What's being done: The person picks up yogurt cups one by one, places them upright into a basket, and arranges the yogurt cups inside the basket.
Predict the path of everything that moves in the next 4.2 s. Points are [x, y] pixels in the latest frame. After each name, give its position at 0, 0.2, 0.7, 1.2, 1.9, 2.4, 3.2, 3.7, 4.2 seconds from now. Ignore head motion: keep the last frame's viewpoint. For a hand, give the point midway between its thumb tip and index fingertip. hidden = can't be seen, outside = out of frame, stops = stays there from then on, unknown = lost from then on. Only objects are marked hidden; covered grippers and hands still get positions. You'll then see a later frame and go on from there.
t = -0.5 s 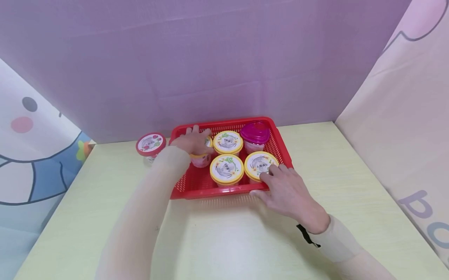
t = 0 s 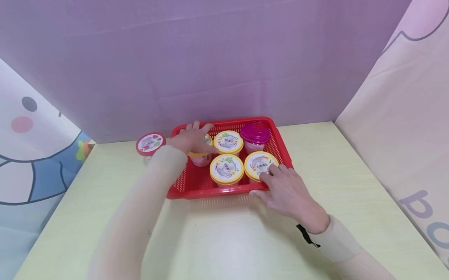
left hand: [212, 139] [213, 131] [204, 124] [182, 124] [161, 132] [165, 137] [158, 141] [157, 139] [157, 135]

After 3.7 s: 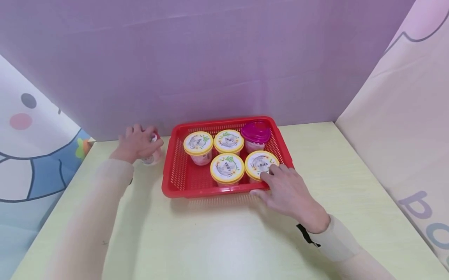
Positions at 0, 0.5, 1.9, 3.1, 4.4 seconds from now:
yogurt cup with red-rimmed lid: [149, 148] [150, 144] [162, 146] [188, 158] [196, 170]
left hand: [157, 138] [157, 134] [175, 137] [200, 150] [207, 167]

